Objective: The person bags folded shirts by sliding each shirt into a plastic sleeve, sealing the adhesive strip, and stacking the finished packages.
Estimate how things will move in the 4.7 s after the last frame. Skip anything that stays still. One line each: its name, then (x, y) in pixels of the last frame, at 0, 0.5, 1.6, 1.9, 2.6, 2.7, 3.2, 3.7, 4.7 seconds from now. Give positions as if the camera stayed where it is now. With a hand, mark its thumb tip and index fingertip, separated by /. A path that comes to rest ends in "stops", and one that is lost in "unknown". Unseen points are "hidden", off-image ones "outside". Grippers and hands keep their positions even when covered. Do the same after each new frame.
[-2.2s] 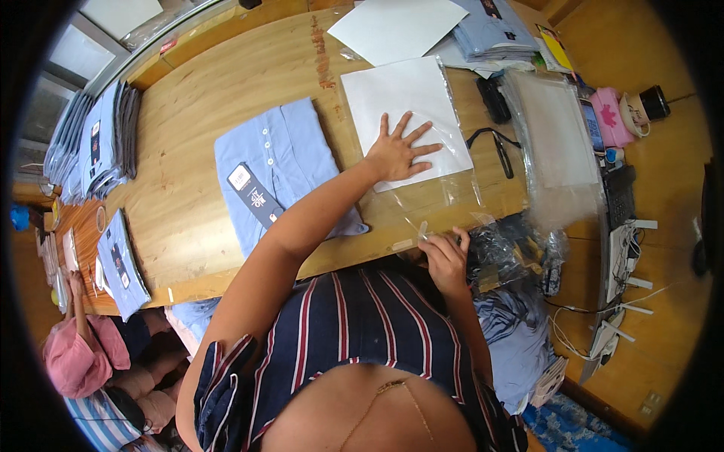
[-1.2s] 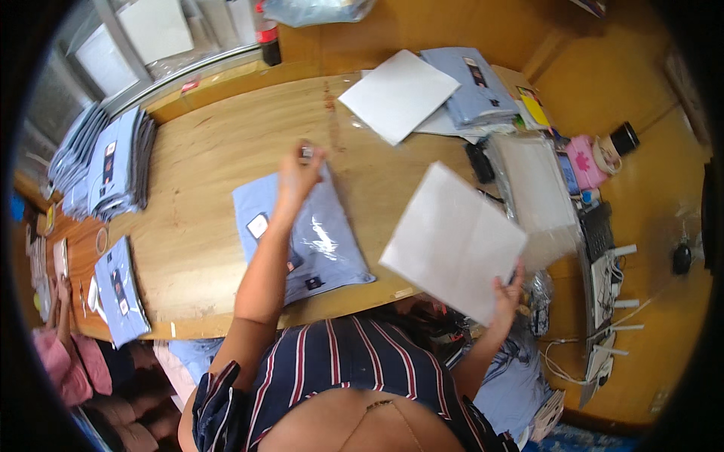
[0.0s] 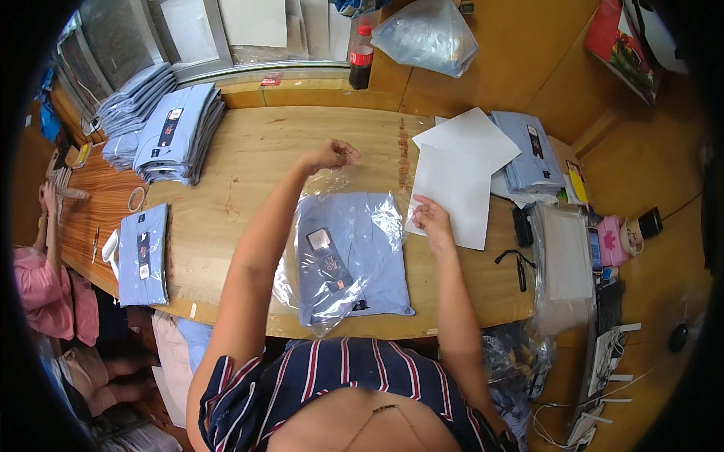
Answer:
folded light blue shirt with tag: (353, 255) (353, 255) (353, 255) (353, 255) (353, 255) (353, 255) (346, 233) stops
clear plastic sleeve: (337, 246) (340, 155) (346, 170) (348, 188) (352, 261) (352, 258) (341, 220) stops
left hand: (347, 163)/(355, 153) (279, 64)/(294, 55) (295, 213)/(293, 210) (296, 234)/(293, 231) (297, 319)/(292, 323) (303, 317)/(293, 320) (318, 278)/(314, 274) (322, 292)/(323, 286) (310, 286)/(309, 284)
right hand: (417, 213)/(414, 198) (408, 113)/(408, 125) (394, 205)/(397, 200) (399, 226)/(401, 223) (409, 329)/(413, 326) (408, 321)/(412, 319) (377, 284)/(372, 273) (380, 281)/(376, 274) (417, 272)/(409, 257)

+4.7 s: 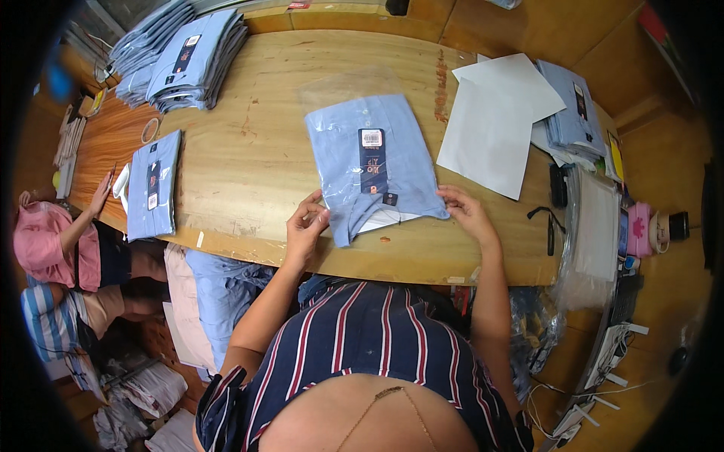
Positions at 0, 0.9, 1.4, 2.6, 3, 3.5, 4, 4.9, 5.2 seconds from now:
folded light blue shirt with tag: (373, 163) (370, 194) (344, 127) (353, 181) (363, 185) (421, 151) (372, 123) (370, 153) (369, 153)
clear plastic sleeve: (371, 149) (370, 183) (347, 143) (366, 192) (377, 193) (429, 124) (372, 124) (369, 153) (369, 152)
left hand: (328, 214)/(326, 212) (322, 264)/(318, 261) (310, 225)/(309, 228) (368, 164)/(368, 142) (419, 185)/(426, 171) (371, 66)/(380, 38) (307, 152)/(319, 149) (309, 157)/(320, 168) (307, 159)/(318, 168)
right hand: (445, 211)/(439, 194) (431, 256)/(433, 256) (430, 199)/(429, 197) (407, 239)/(394, 225) (425, 252)/(416, 235) (492, 172)/(519, 125) (446, 160)/(439, 156) (436, 160)/(430, 167) (426, 186)/(418, 198)

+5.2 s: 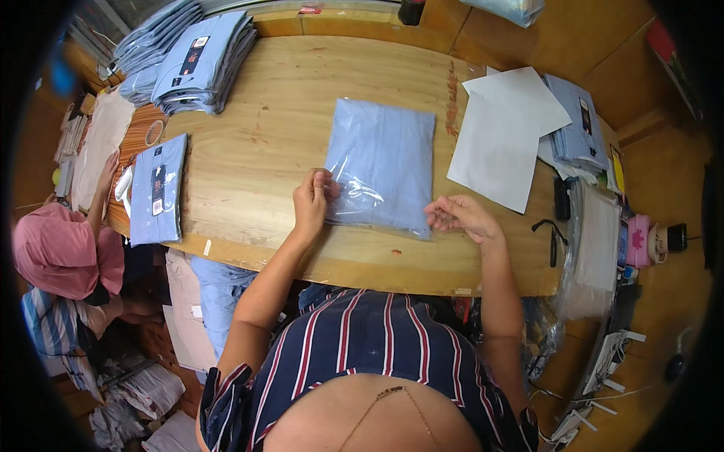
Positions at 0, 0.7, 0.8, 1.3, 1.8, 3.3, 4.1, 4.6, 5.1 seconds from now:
clear plastic sleeve: (381, 165) (379, 164) (378, 163) (393, 184) (408, 186) (407, 186) (396, 166) stops
left hand: (319, 170)/(330, 178) (322, 173)/(328, 186) (321, 176)/(328, 188) (403, 205)/(416, 188) (421, 244)/(440, 227) (336, 262)/(352, 245) (333, 192)/(333, 201) (339, 183)/(335, 185) (340, 217)/(339, 194)
right hand: (437, 200)/(428, 211) (429, 211)/(434, 210) (432, 210)/(437, 209) (461, 253)/(466, 247) (447, 283)/(451, 275) (457, 251)/(448, 246) (457, 178)/(448, 184) (443, 170)/(446, 170) (439, 221)/(441, 192)

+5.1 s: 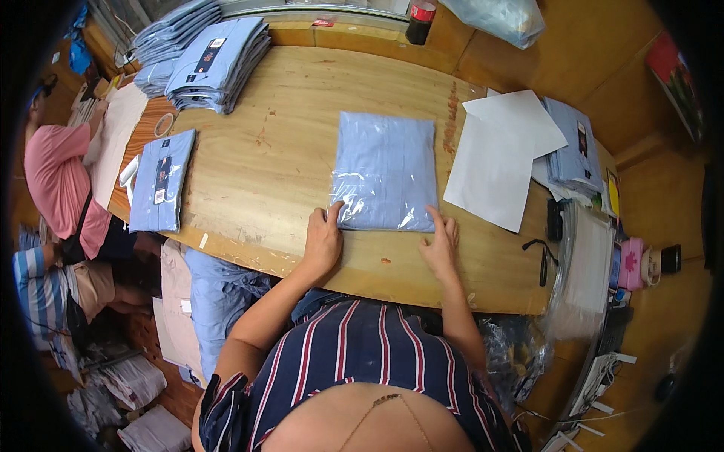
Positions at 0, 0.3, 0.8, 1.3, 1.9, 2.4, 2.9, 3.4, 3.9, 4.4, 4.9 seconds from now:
folded light blue shirt with tag: (386, 172) (388, 168) (390, 231) (390, 220) (390, 232) (318, 206) (239, 182) (209, 192) stops
clear plastic sleeve: (386, 172) (389, 168) (391, 229) (391, 217) (389, 231) (315, 206) (238, 182) (209, 192) stops
bagged light blue shirt: (161, 182) (161, 182) (161, 182) (161, 182) (161, 182) (161, 182) (169, 188) (129, 156) (176, 173) stops
left hand: (334, 224)/(335, 202) (320, 182)/(320, 170) (373, 196)/(362, 171) (392, 216)/(389, 191) (354, 213)/(346, 184) (181, 237)/(166, 226) (145, 197)/(136, 199) (103, 168)/(103, 168) (177, 87)/(171, 94) (187, 85)/(177, 90) (185, 85)/(178, 79)
right hand: (431, 236)/(433, 207) (456, 202)/(458, 187) (427, 193)/(441, 176) unknown

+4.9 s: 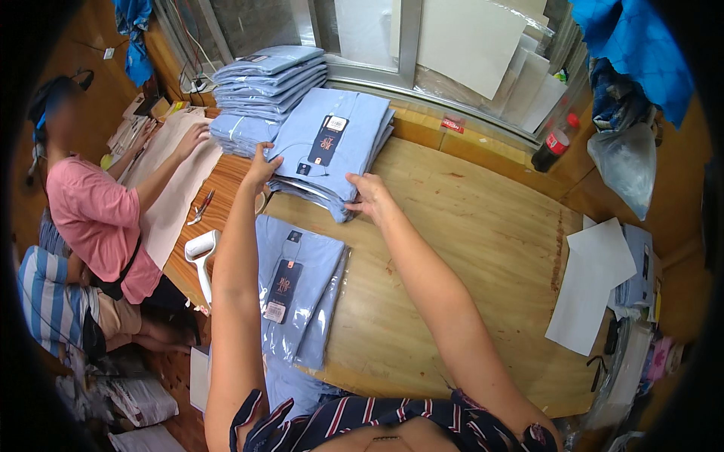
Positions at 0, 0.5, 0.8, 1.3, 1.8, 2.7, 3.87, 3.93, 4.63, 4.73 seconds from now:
folded light blue shirt with tag: (328, 140) (331, 135) (401, 213) (493, 352) (513, 360) stops
clear plastic sleeve: hidden hidden hidden (629, 378) (628, 376) (570, 344) (570, 338) (570, 338) (572, 346) (571, 346)
white paper sheet: hidden hidden hidden (633, 371) (631, 370) (574, 337) (577, 327) (577, 327) (576, 336) (576, 335)
left hand: (282, 156)/(271, 145) (280, 150)/(271, 135) (336, 244)/(331, 240) (421, 407)/(426, 391) (530, 355)/(549, 345) (540, 351)/(558, 335) (546, 384)/(559, 370) unknown
right hand: (345, 172)/(348, 174) (352, 162)/(353, 147) (432, 249)/(431, 225) (596, 378)/(600, 376) (614, 386)/(612, 388) (559, 401)/(563, 390) (568, 408)/(573, 401) (571, 401)/(577, 393) (558, 409)/(561, 405) (552, 415)/(558, 409)

